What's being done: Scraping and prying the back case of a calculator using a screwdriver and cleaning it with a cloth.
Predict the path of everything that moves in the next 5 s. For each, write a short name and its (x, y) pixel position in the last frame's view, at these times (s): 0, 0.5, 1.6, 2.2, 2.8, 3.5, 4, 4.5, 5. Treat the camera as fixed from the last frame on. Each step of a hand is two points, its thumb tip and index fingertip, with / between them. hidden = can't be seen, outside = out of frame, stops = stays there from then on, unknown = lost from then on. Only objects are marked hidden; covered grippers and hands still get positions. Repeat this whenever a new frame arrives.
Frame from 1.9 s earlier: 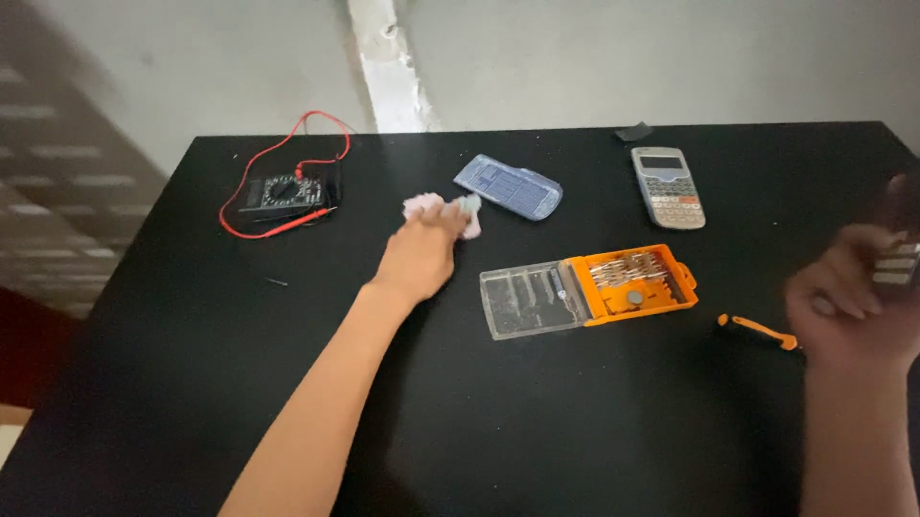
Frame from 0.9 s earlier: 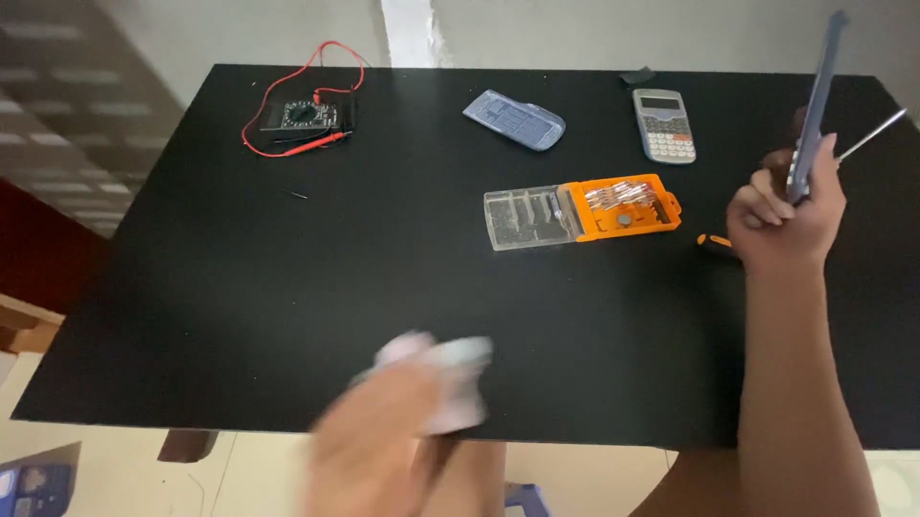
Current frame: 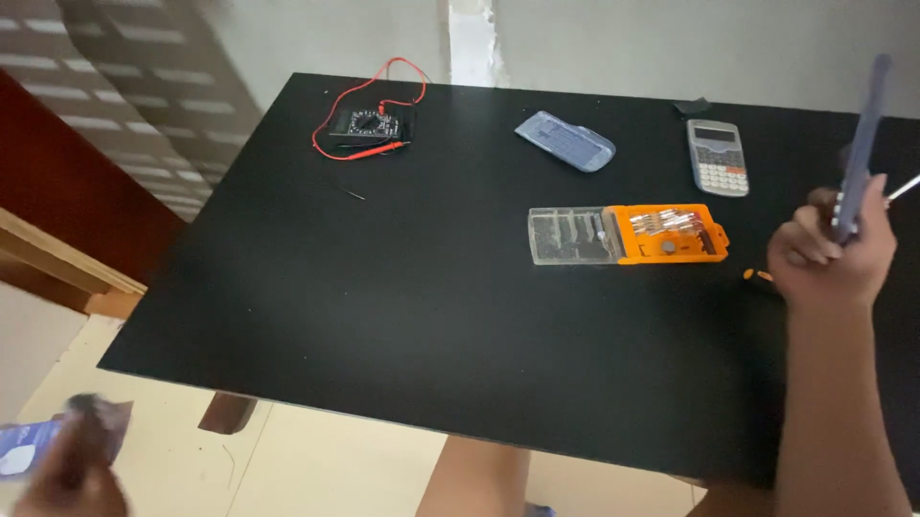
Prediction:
grey and pink cleaning cloth: (92, 422) (555, 366) hidden (101, 326) (478, 242) (549, 300) (807, 385) outside (586, 359)
calculator with blue back case: (862, 149) (853, 148) (825, 155) (808, 152) (788, 149) (817, 140) outside outside (706, 216)
blue-handled screwdriver: (891, 198) hidden hidden hidden (822, 185) (851, 182) (821, 202) (792, 221) (765, 239)
left hand: (99, 409)/(111, 407) (504, 399)/(547, 368) (54, 390)/(68, 386) (102, 334)/(115, 319) (445, 259)/(476, 235) (555, 325)/(542, 279) (804, 413)/(790, 366) outside (562, 373)/(563, 344)
right hand: (877, 178)/(846, 189) (854, 187)/(835, 186) (830, 199)/(816, 173) (821, 208)/(810, 215) (803, 170)/(775, 155) (834, 167)/(812, 147) outside outside (741, 232)/(710, 203)

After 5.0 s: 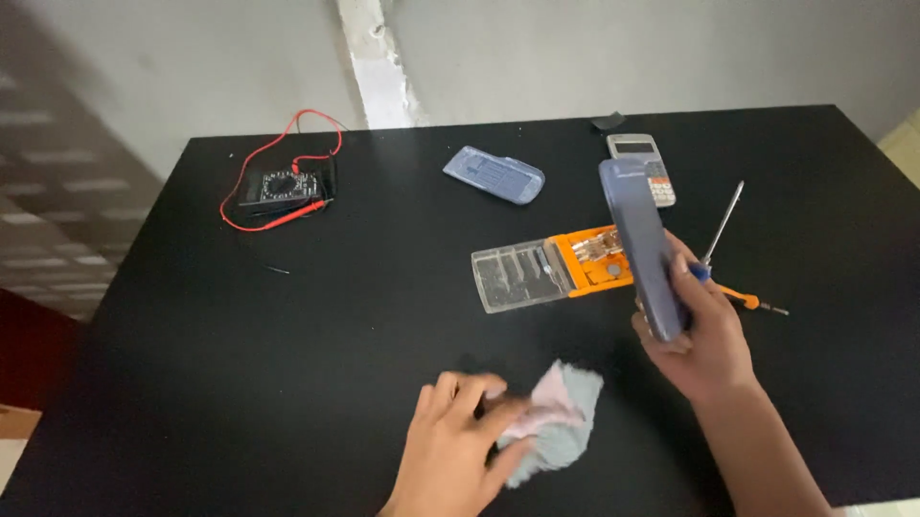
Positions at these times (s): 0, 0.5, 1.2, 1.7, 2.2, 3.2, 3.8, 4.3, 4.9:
grey and pink cleaning cloth: (552, 419) (367, 266) stops
calculator with blue back case: (643, 248) (540, 202) (467, 238) (460, 254) (458, 253) (472, 234) stops
blue-handled screwdriver: (703, 266) (610, 209) (550, 231) (557, 244) (557, 247) (561, 253) stops
left hand: (530, 442)/(525, 408) (461, 246)/(440, 211) (444, 188)/(482, 180) (466, 225)/(490, 179) (473, 226)/(495, 190) (482, 240)/(506, 197) (485, 239)/(509, 191) (482, 245)/(507, 200) (484, 247)/(508, 205)
right hand: (680, 263)/(644, 232) (562, 216)/(568, 179) (554, 252)/(540, 214) (554, 254)/(539, 231) (556, 260)/(544, 240) (565, 245)/(561, 278) (553, 263)/(567, 250) (553, 252)/(567, 290) (550, 269)/(567, 257)

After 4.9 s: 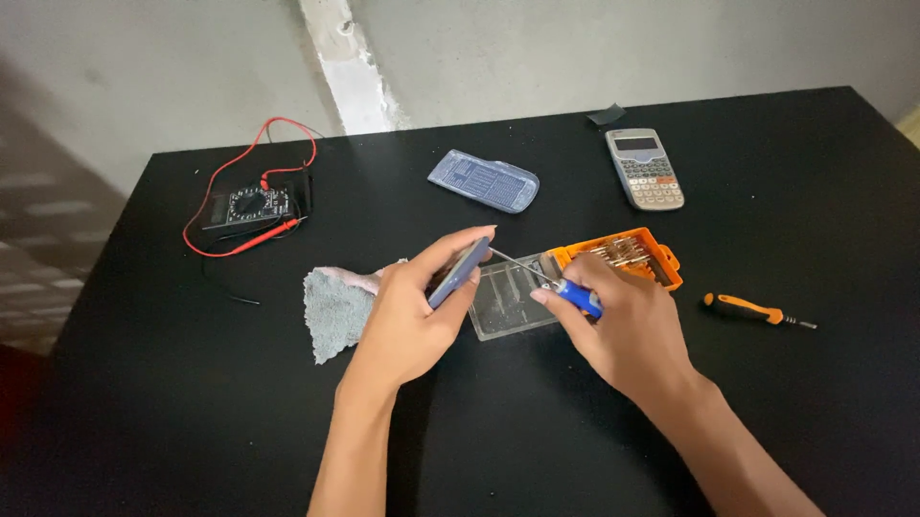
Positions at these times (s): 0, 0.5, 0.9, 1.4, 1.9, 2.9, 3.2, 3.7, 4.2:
calculator with blue back case: (456, 276) (448, 273) (445, 271) (448, 273) (449, 274) (451, 274) (450, 272) (417, 253) (434, 295)
blue-handled screwdriver: (555, 284) (550, 283) (550, 282) (555, 282) (557, 275) (560, 279) (556, 279) (570, 267) (545, 288)
left hand: (467, 286)/(493, 235) (460, 280)/(486, 229) (458, 281)/(481, 225) (462, 281)/(485, 227) (463, 282)/(486, 229) (465, 281)/(486, 227) (464, 282)/(487, 226) (439, 251)/(452, 206) (448, 249)/(450, 211)
right hand: (547, 301)/(566, 285) (547, 306)/(564, 280) (548, 302)/(566, 275) (546, 301)/(566, 272) (555, 291)/(560, 273) (554, 288)/(557, 267) (551, 291)/(560, 264) (558, 281)/(566, 264) (546, 299)/(528, 275)

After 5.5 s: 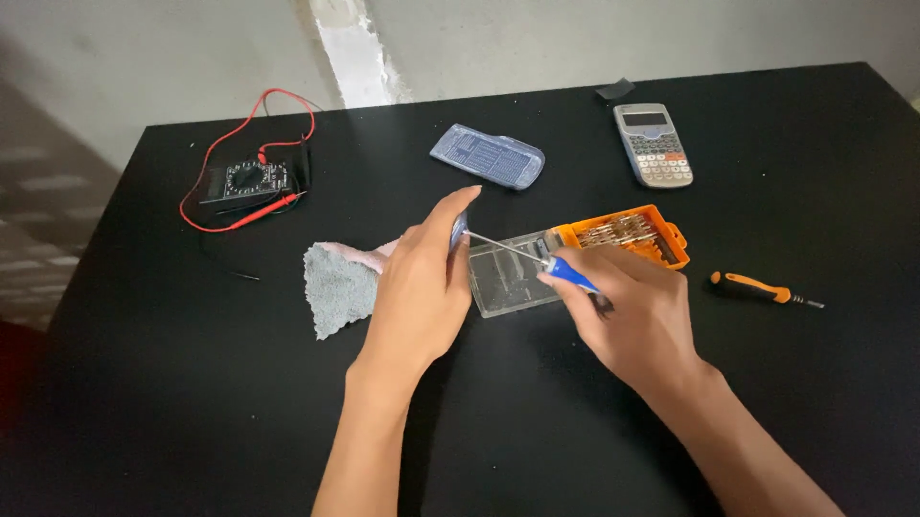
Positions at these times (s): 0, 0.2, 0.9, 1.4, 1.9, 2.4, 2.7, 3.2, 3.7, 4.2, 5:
calculator with blue back case: (457, 237) (455, 240) (462, 236) (461, 237) (462, 237) (461, 241) (464, 240) (461, 237) (459, 236) (461, 239) (428, 225)
left hand: (458, 247)/(476, 192) (457, 245)/(471, 192) (463, 248)/(476, 197) (460, 249)/(472, 196) (462, 249)/(478, 197) (462, 249)/(475, 198) (464, 250)/(477, 199) (456, 249)/(470, 196) (458, 249)/(471, 195) (458, 253)/(471, 196) (426, 239)/(434, 184)
right hand: (551, 275)/(557, 253) (544, 273)/(543, 277) (547, 276)/(559, 251) (552, 275)/(562, 250) (552, 278)/(562, 260) (540, 281)/(557, 259) (548, 277)/(560, 256) (535, 280)/(555, 250) (548, 269)/(552, 259) (543, 269)/(552, 255) (579, 281)/(579, 253)

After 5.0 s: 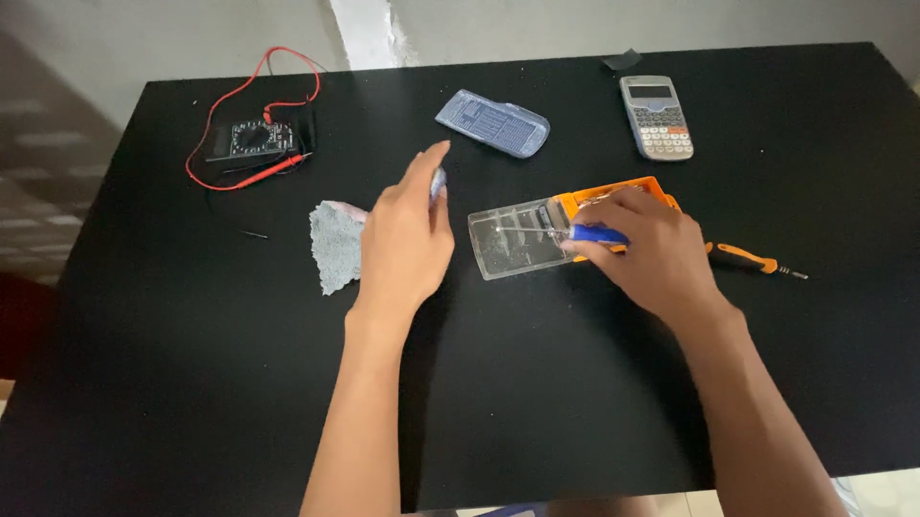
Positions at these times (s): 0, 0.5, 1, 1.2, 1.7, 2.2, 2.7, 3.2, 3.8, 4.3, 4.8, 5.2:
calculator with blue back case: (437, 187) (427, 184) (433, 220) (440, 212) (444, 222) (460, 201) (456, 233) (463, 233) stops
blue-handled screwdriver: (569, 231) (565, 237) (559, 232) (553, 232) (552, 235) (550, 245) (545, 245) (551, 243) stops
left hand: (435, 200)/(444, 146) (425, 197)/(430, 147) (434, 179)/(448, 146) (448, 174)/(468, 145) (457, 180)/(469, 156) (484, 190)/(493, 149) (471, 175)/(483, 157) (470, 175)/(487, 157) (479, 174)/(499, 152) (477, 174)/(495, 150) (474, 173)/(489, 148) (470, 175)/(479, 151)
right hand: (580, 246)/(581, 219) (573, 247)/(575, 224) (558, 243)/(557, 219) (546, 246)/(547, 222) (542, 249)/(544, 226) (547, 260)/(544, 259) (543, 255)/(545, 236) (545, 252)/(565, 239) (551, 251)/(563, 227) (547, 256)/(565, 227) (548, 248)/(564, 219) (560, 252)/(565, 224)

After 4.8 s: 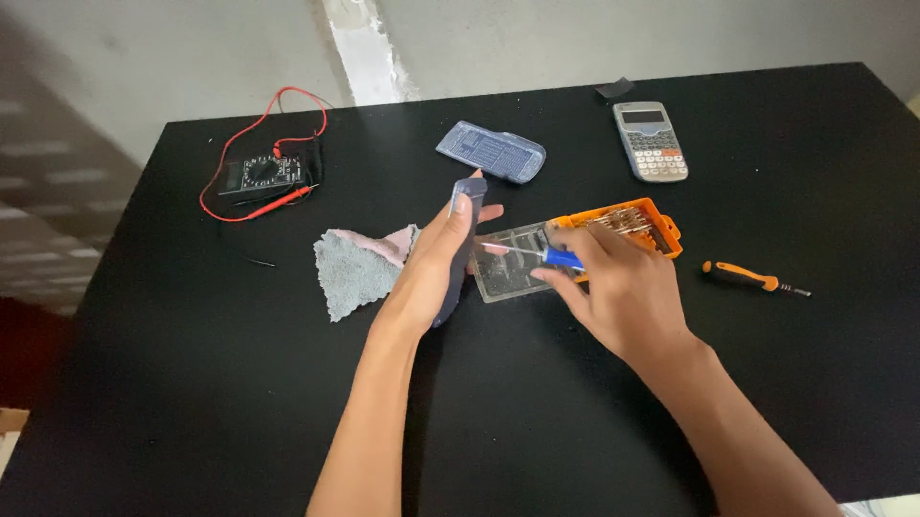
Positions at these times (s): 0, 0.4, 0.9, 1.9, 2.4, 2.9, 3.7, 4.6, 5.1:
calculator with blue back case: (460, 254) (461, 254) (461, 255) (460, 257) (461, 257) (438, 247) (411, 236) (449, 248) (452, 251)
blue-handled screwdriver: (546, 256) (547, 260) (547, 257) (547, 251) (550, 256) (556, 251) (558, 253) (530, 268) (532, 275)
left hand: (465, 199)/(483, 175) (463, 201)/(474, 178) (466, 197)/(479, 175) (465, 198)/(478, 176) (461, 199)/(475, 179) (429, 189)/(450, 170) (357, 172)/(423, 159) (425, 181)/(482, 178) (442, 188)/(472, 172)
right hand: (543, 269)/(557, 240) (555, 272)/(559, 245) (550, 272)/(559, 246) (550, 261)/(556, 243) (552, 264)/(559, 240) (566, 264)/(568, 239) (566, 267)/(567, 241) (527, 274)/(527, 257) (534, 283)/(530, 261)

